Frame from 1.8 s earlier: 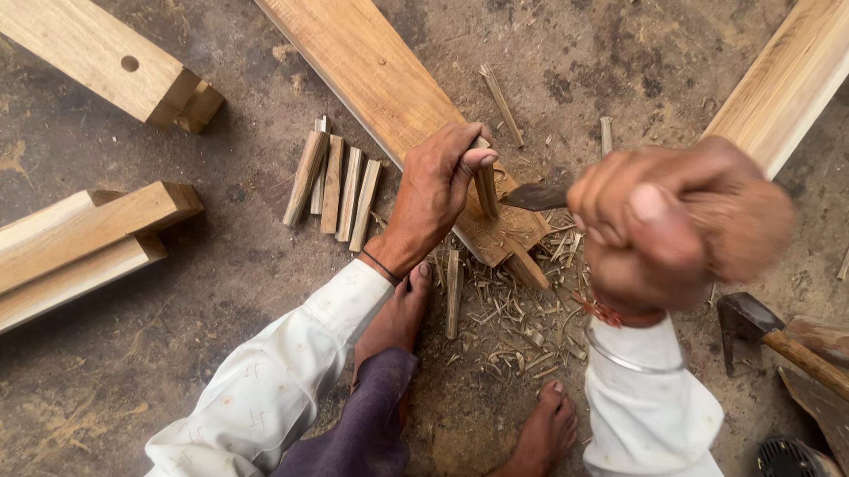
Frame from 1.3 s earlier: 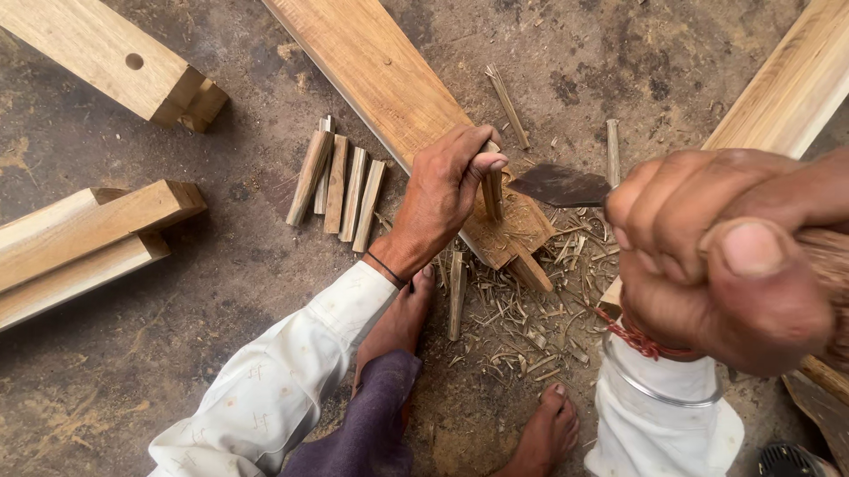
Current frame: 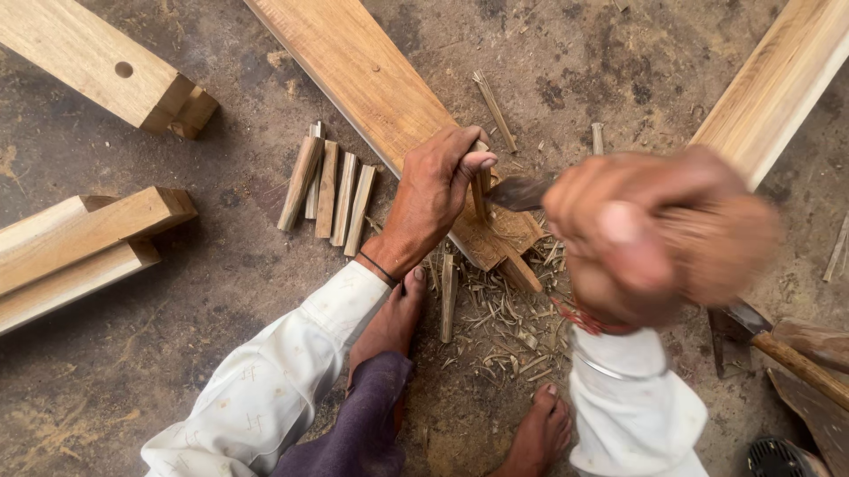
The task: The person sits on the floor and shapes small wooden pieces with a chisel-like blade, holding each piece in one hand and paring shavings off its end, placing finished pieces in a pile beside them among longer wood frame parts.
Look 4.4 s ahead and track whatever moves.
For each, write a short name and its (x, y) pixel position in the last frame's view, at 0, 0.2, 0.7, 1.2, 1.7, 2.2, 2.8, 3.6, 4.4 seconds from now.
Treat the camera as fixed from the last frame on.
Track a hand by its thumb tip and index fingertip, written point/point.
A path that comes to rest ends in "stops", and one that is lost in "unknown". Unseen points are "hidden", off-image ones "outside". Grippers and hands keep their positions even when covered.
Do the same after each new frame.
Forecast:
wooden-handled chisel: (524, 193) (513, 200) (544, 193) (534, 195) (525, 199) (524, 185) (589, 174) (522, 203) (540, 192)
left hand: (495, 157)/(482, 148) (494, 157)/(481, 143) (503, 158)/(489, 137) (511, 158)/(490, 136) (492, 152)/(496, 133) (485, 156)/(489, 134) (485, 158)/(489, 141) (478, 159)/(484, 135) (483, 165)/(498, 140)
right hand: (624, 214)/(634, 219) (586, 174)/(593, 194) (632, 200)/(642, 213) (608, 202)/(622, 214) (603, 170)/(608, 186) (628, 165)/(632, 178) (731, 206)/(702, 239) (612, 197)/(615, 215) (656, 165)/(651, 201)

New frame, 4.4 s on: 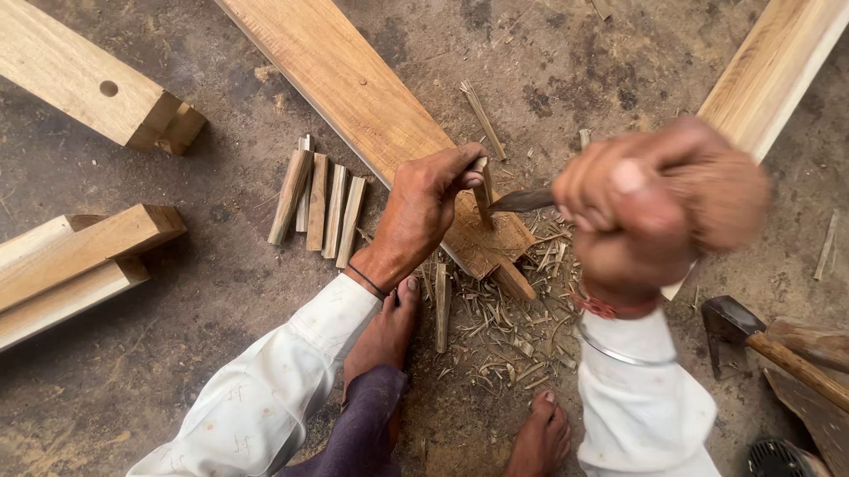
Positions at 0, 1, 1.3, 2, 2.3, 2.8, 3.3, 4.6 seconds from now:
wooden-handled chisel: (529, 200) (558, 190) (525, 214) (508, 223) (534, 199) (517, 201) (521, 208) (512, 221)
right hand: (641, 172)/(639, 207) (668, 198)/(671, 216) (593, 160)/(598, 186) (554, 160)/(561, 182) (630, 192)/(634, 205) (606, 169)/(600, 196) (596, 153)/(602, 176) (567, 159)/(571, 187)

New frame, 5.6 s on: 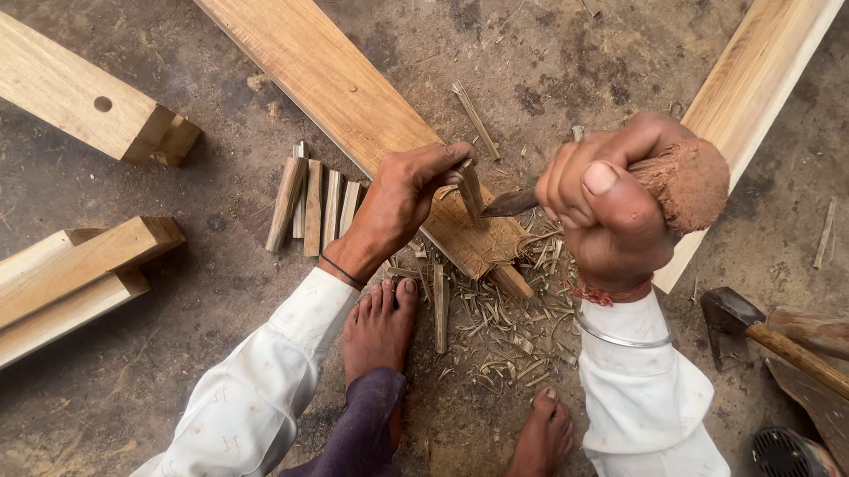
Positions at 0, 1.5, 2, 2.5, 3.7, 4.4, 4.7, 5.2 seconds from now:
wooden-handled chisel: (515, 203) (517, 195) (555, 182) (553, 180) (516, 191) (493, 212) (518, 188) (499, 202)
right hand: (580, 177)/(589, 193) (604, 180)/(609, 200) (641, 204)/(641, 224) (631, 192)/(636, 204) (636, 157)/(642, 177) (536, 167)/(541, 189) (596, 194)/(602, 215) (559, 162)/(570, 185)

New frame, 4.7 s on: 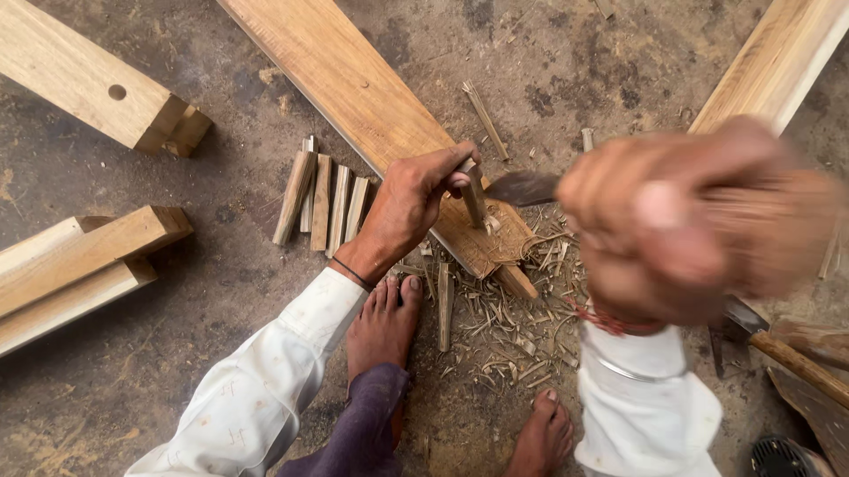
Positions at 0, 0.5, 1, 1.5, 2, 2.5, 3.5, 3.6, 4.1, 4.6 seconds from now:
wooden-handled chisel: (528, 188) (508, 202) (504, 210) (520, 205) (535, 191) (526, 192) (506, 216) (508, 215) (508, 220) (534, 192)
right hand: (607, 196)/(611, 218) (570, 164)/(579, 187) (559, 149)/(565, 174) (598, 168)/(605, 193) (630, 174)/(633, 197) (604, 172)/(613, 188) (547, 171)/(556, 189) (560, 185)/(568, 195) (567, 194)/(574, 203) (654, 179)/(654, 203)

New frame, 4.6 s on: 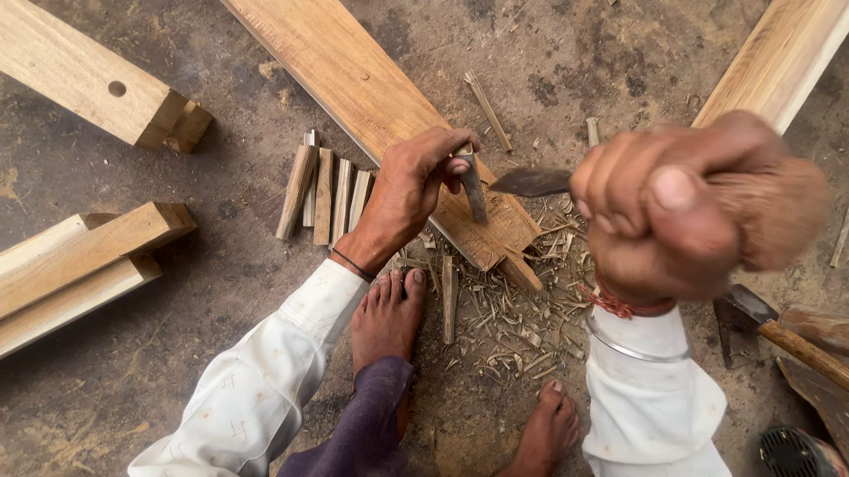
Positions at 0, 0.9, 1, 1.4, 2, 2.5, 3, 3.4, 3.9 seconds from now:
wooden-handled chisel: (537, 182) (565, 175) (554, 175) (568, 173) (498, 201) (500, 209) (506, 198) (500, 216) (504, 212)
right hand: (661, 166)/(661, 191) (660, 214)/(668, 216) (624, 206)/(629, 210) (603, 230)/(657, 240) (568, 184)/(573, 198) (538, 148)/(552, 168) (568, 155)/(577, 176) (539, 165)/(549, 180) (554, 158)/(559, 185)

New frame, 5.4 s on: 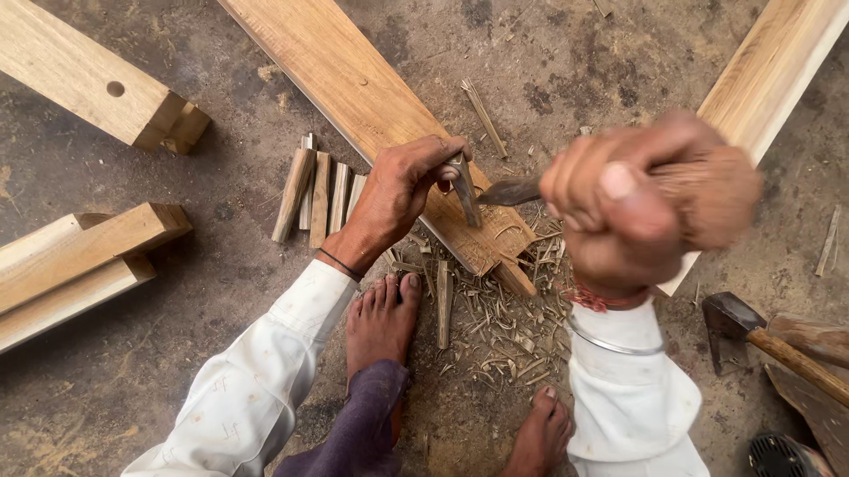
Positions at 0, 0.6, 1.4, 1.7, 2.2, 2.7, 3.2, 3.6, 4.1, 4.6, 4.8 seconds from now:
wooden-handled chisel: (515, 192) (508, 206) (507, 198) (498, 208) (500, 212) (506, 204) (513, 190) (500, 189) (515, 187) (499, 190) (498, 205)
left hand: (444, 166)/(469, 144) (460, 162)/(473, 145) (460, 156)/(467, 136) (463, 161)/(474, 137) (456, 160)/(476, 142) (443, 160)/(466, 139) (438, 165)/(463, 143) (428, 168)/(455, 146) (439, 163)/(462, 142) (443, 154)/(466, 138) (444, 155)/(468, 135)
right hand: (603, 180)/(606, 197) (574, 159)/(581, 178) (584, 145)/(592, 166) (544, 146)/(549, 169) (545, 145)/(548, 163) (561, 158)/(570, 176) (598, 165)/(606, 183) (577, 156)/(585, 169) (607, 180)/(612, 192) (556, 162)/(563, 179) (545, 145)/(555, 168)

